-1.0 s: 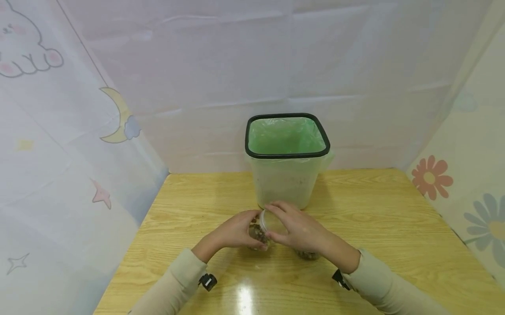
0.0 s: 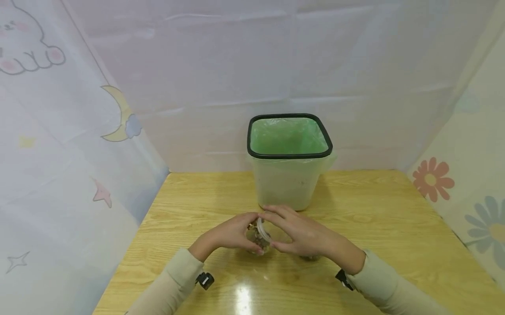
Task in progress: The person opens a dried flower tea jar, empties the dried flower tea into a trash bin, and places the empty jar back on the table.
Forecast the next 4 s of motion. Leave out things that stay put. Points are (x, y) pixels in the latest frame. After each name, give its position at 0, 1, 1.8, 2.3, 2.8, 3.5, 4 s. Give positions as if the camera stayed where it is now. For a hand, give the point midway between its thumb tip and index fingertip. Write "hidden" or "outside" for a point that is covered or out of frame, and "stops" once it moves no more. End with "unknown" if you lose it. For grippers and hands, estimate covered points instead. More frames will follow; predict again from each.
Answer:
right hand: (269, 231) (272, 222) (271, 223) (271, 229) (271, 233) (273, 220) (272, 219)

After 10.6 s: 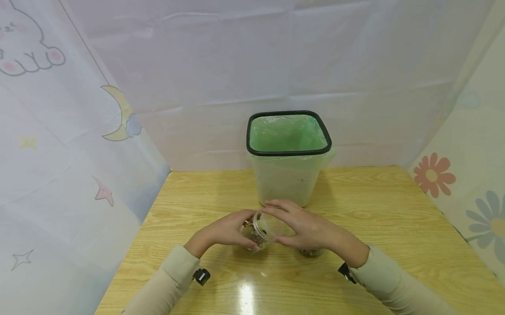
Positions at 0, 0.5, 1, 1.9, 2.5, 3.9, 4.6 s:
clear jar of dried flower tea: (257, 230) (257, 229) (257, 229) (257, 228) (254, 226) (246, 217) (242, 207)
translucent plastic jar lid: (275, 225) (280, 223) (284, 221) (291, 220) (299, 218) (320, 210) (329, 209)
left hand: (266, 231) (265, 232) (263, 231) (262, 231) (260, 228) (251, 217) (245, 208)
right hand: (272, 226) (276, 225) (280, 223) (287, 221) (295, 220) (317, 211) (325, 208)

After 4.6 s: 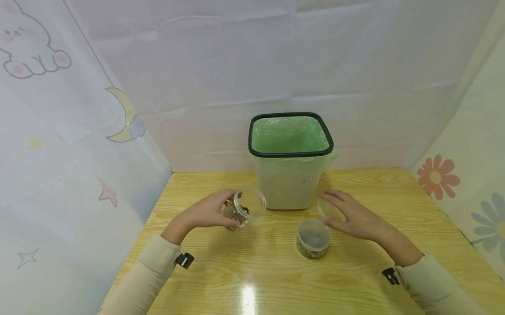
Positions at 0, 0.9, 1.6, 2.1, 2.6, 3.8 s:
clear jar of dried flower tea: (244, 208) (240, 198) (235, 186) (232, 176) (232, 167) (232, 144)
translucent plastic jar lid: (331, 210) (339, 213) (338, 218) (338, 220) (337, 221) (335, 225)
left hand: (247, 209) (243, 200) (239, 190) (236, 181) (236, 174) (232, 146)
right hand: (327, 209) (335, 212) (335, 217) (335, 219) (334, 221) (333, 225)

